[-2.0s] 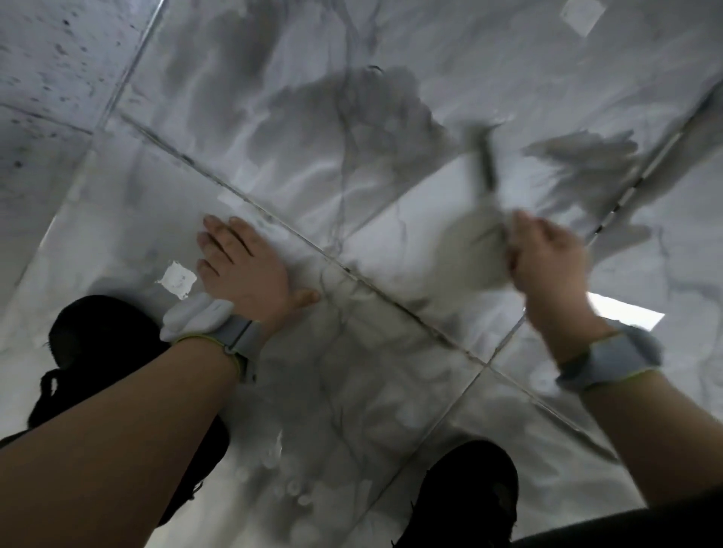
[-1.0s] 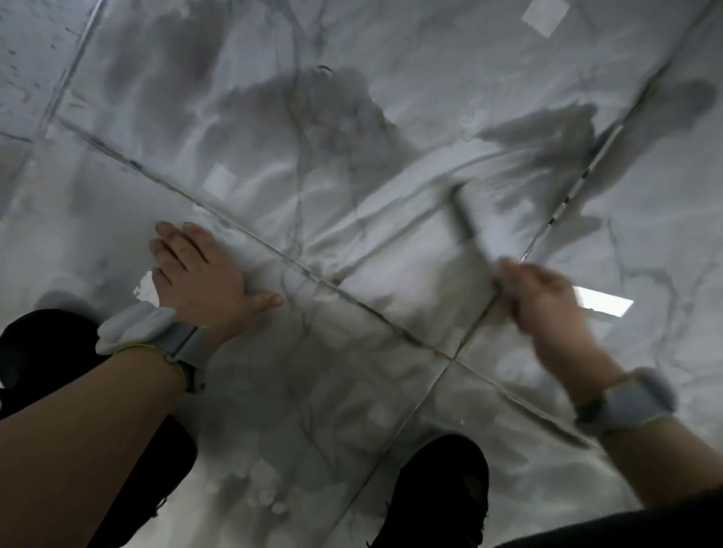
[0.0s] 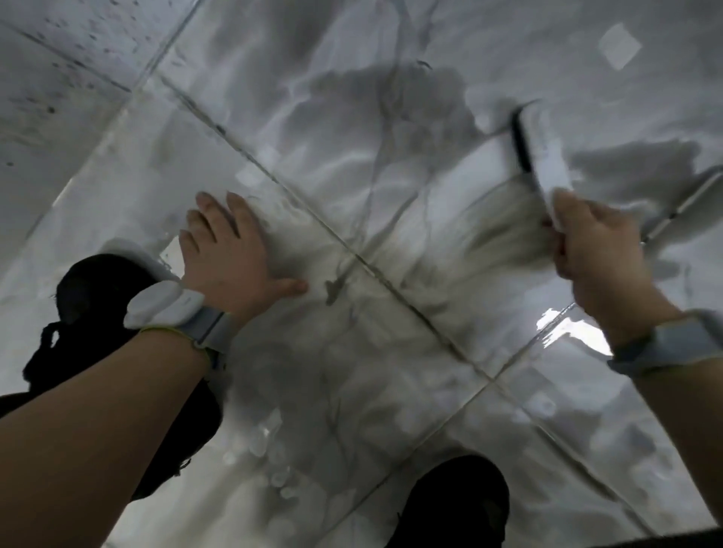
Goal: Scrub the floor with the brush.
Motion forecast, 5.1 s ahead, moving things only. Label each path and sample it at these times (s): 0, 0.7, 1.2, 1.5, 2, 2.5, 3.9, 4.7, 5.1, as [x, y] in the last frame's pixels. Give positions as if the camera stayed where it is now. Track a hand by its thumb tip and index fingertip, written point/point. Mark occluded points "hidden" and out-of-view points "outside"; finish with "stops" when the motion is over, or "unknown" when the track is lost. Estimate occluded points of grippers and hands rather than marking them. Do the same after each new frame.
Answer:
white scrub brush with dark bristles: [547, 160] [502, 132] [536, 94] [367, 206] [333, 204] [345, 168] [463, 168] [337, 321] [371, 246]
left hand: [313, 283]/[229, 187] [316, 280]/[228, 186] [313, 292]/[224, 196] [315, 291]/[226, 195] [315, 287]/[226, 194] [309, 284]/[231, 196] [209, 249]/[197, 179] [243, 254]/[225, 206] [266, 239]/[222, 192]
right hand: [547, 196]/[542, 230] [496, 177]/[485, 208] [526, 138]/[514, 172] [388, 230]/[399, 264] [362, 220]/[372, 253] [373, 186]/[376, 221] [478, 190]/[465, 227] [366, 335]/[386, 356] [398, 264]/[406, 299]

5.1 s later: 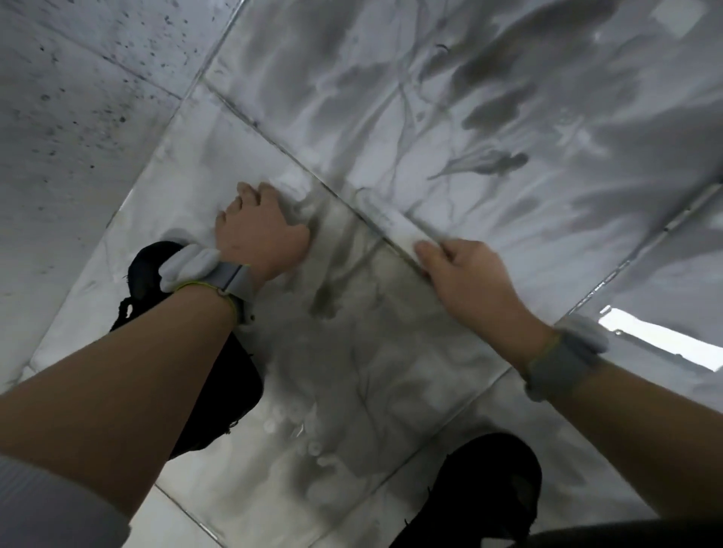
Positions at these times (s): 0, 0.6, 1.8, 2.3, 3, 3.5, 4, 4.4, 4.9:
white scrub brush with dark bristles: [394, 225] [497, 342] [437, 222] [518, 57] [378, 222] [370, 28] [369, 75] [373, 64] [331, 149]
left hand: [298, 224]/[260, 183] [298, 234]/[257, 184] [217, 232]/[234, 200] [230, 227]/[232, 181] [217, 217]/[230, 185] [219, 220]/[219, 178] [220, 218]/[224, 185] stops
right hand: [419, 240]/[430, 276] [520, 357]/[534, 395] [456, 232]/[521, 254] [510, 92]/[533, 149] [389, 246]/[430, 267] [368, 58]/[410, 102] [382, 110]/[420, 147] [387, 90]/[427, 129] [342, 157]/[388, 177]

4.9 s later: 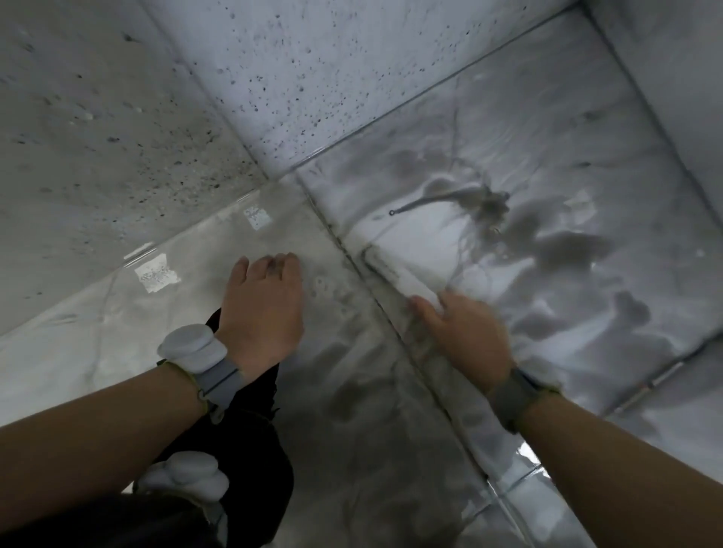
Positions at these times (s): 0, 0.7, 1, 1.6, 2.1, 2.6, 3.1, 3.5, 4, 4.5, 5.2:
white scrub brush with dark bristles: [401, 278] [421, 317] [425, 320] [458, 237] [405, 250] [509, 181] [419, 198] [351, 240] [396, 199] [428, 170] [421, 149]
left hand: [282, 306]/[283, 264] [283, 315]/[280, 273] [284, 313]/[280, 273] [275, 308]/[278, 279] [275, 308]/[280, 266] [269, 316]/[273, 273] [274, 307]/[275, 271] [268, 308]/[276, 279] [269, 304]/[275, 271] [270, 297]/[277, 267] [264, 306]/[274, 269]
right hand: [416, 294]/[439, 315] [444, 331]/[457, 351] [444, 342]/[461, 364] [460, 262]/[475, 290] [420, 268]/[445, 292] [505, 201]/[507, 239] [429, 224]/[449, 254] [373, 250]/[400, 277] [402, 226]/[423, 255] [426, 192]/[434, 231] [411, 172]/[427, 205]

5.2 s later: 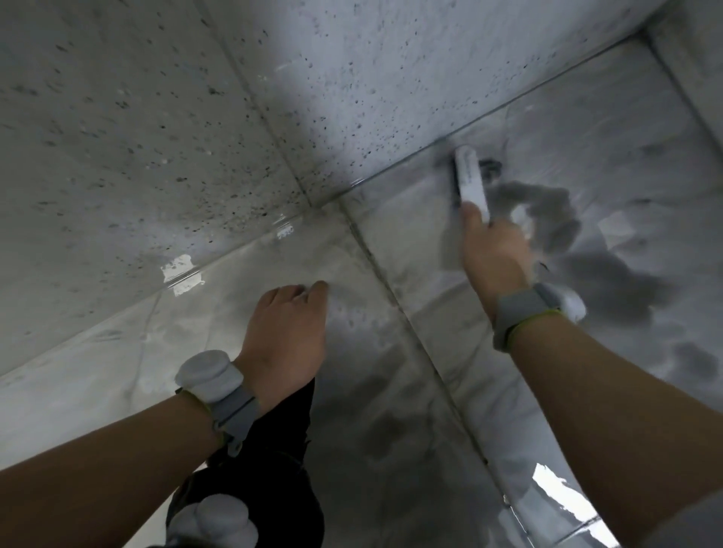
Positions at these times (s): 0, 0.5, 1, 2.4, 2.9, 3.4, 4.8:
white scrub brush with dark bristles: [470, 182] [360, 230] [383, 204] [453, 146] [448, 158] [613, 112] [570, 112]
left hand: [303, 337]/[313, 297] [303, 328]/[311, 298] [304, 333]/[311, 294] [306, 294]/[305, 269] [305, 291]/[300, 264] [308, 296]/[300, 270] [373, 300]/[382, 251]
right hand: [460, 206]/[471, 237] [379, 241]/[412, 270] [405, 217]/[442, 246] [431, 171]/[410, 186] [430, 186]/[416, 205] [620, 125]/[612, 137] [567, 124]/[578, 178]

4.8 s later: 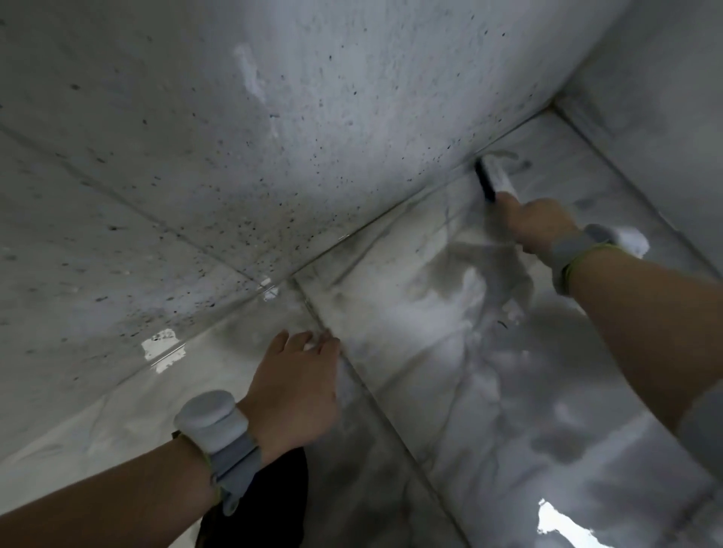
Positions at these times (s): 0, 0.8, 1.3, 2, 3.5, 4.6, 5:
white scrub brush with dark bristles: [496, 181] [523, 209] [469, 241] [527, 257] [456, 377] [588, 324] [497, 378]
left hand: [330, 380]/[336, 327] [328, 385]/[335, 337] [317, 401]/[319, 361] [310, 406]/[319, 362] [334, 404]/[343, 377] [331, 401]/[343, 360] [333, 400]/[344, 359]
right hand: [495, 192]/[516, 237] [517, 226]/[535, 263] [474, 265]/[490, 288] [523, 277]/[536, 310] [474, 396]/[500, 403] [586, 347]/[595, 381] [515, 409]/[537, 426]

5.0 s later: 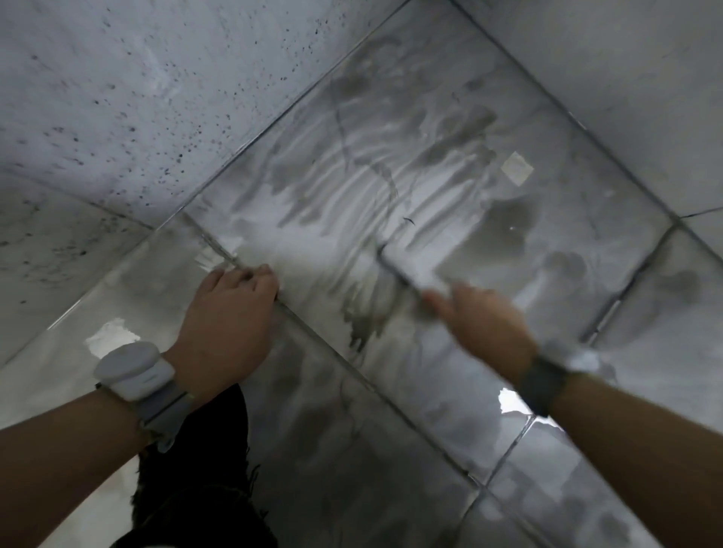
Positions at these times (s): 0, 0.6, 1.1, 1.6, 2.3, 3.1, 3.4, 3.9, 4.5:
white scrub brush with dark bristles: [411, 270] [426, 240] [377, 285] [340, 309] [414, 141] [550, 262] [411, 361] [415, 329] [429, 334]
left hand: [251, 323]/[259, 283] [220, 332]/[232, 302] [212, 321]/[223, 295] [208, 323]/[223, 295] [213, 319]/[222, 293] [315, 304]/[318, 276] [328, 303]/[327, 265] [327, 302]/[335, 253] [329, 295]/[336, 252]
right hand: [427, 292]/[452, 305] [440, 261]/[462, 276] [395, 298]/[419, 309] [360, 314]/[394, 317] [414, 163]/[436, 194] [549, 280]/[558, 322] [432, 372]/[463, 383] [434, 344]/[460, 348] [453, 357]/[472, 361]

